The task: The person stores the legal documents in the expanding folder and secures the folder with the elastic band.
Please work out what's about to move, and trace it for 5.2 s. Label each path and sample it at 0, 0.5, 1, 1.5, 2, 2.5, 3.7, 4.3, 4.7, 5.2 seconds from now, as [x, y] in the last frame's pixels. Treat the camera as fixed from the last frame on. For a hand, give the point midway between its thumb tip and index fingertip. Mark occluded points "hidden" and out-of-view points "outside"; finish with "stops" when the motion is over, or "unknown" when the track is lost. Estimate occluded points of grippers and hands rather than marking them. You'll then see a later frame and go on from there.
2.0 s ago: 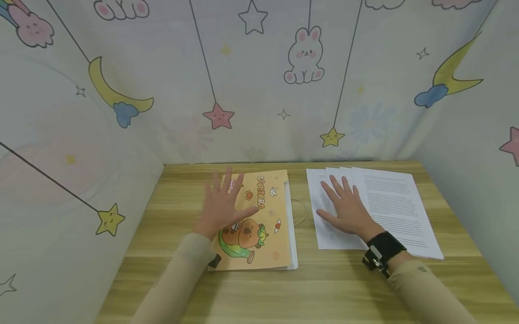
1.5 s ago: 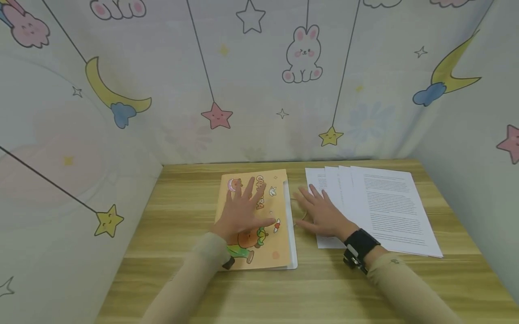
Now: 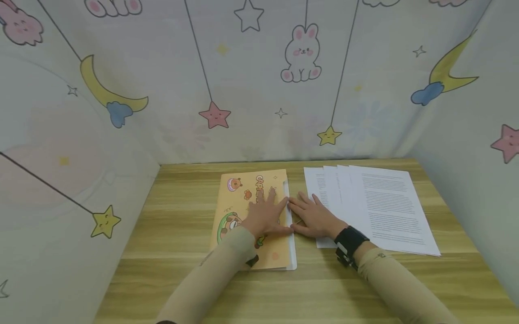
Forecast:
left hand: [286, 211] [287, 211] [286, 211] [282, 205] [281, 205] [279, 204] [271, 197] [267, 193] [263, 190] [258, 187]

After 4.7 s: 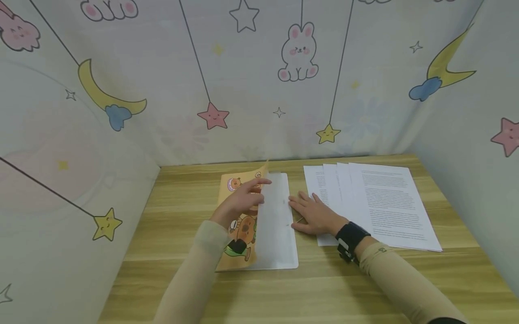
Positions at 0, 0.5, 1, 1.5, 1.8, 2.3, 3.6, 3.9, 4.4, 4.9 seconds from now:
left hand: [263, 190] [258, 187] [254, 185] [249, 183] stops
right hand: [285, 213] [285, 212] [286, 212] [286, 211] [288, 210] [302, 203] [403, 205] [404, 215] stops

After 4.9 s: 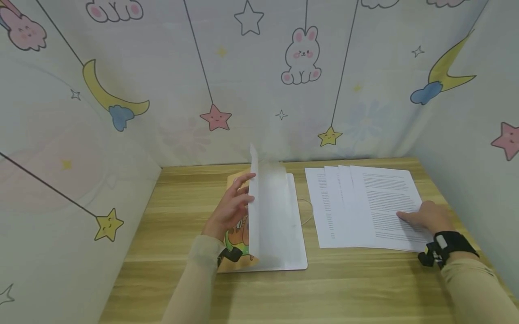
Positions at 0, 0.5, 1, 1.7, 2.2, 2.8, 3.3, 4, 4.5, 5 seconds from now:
white printed document: [392, 206] [390, 205] [390, 205] [391, 207] [395, 208] [391, 204] [386, 197] [364, 186] [347, 187] [327, 189]
right hand: [405, 216] [404, 216] [404, 213] [406, 213] [415, 211] [416, 204] [408, 198] [383, 184] [365, 183] [345, 182]

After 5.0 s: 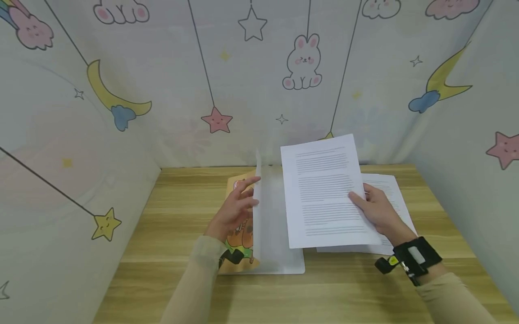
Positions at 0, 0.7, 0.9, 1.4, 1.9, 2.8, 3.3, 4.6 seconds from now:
white printed document: [326, 193] [308, 198] [305, 200] [301, 205] [298, 205] [291, 206] [286, 207] [283, 206]
right hand: [343, 186] [326, 190] [323, 192] [319, 196] [315, 196] [309, 194] [305, 199] [302, 202]

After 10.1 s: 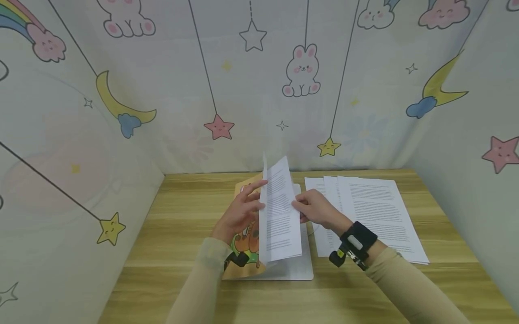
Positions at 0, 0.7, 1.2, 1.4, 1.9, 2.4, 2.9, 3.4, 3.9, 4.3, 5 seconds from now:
right hand: [287, 206] [283, 208] [285, 207] [286, 206] [285, 207] [280, 207] [278, 208] [279, 207] [281, 206] [281, 206] [298, 197]

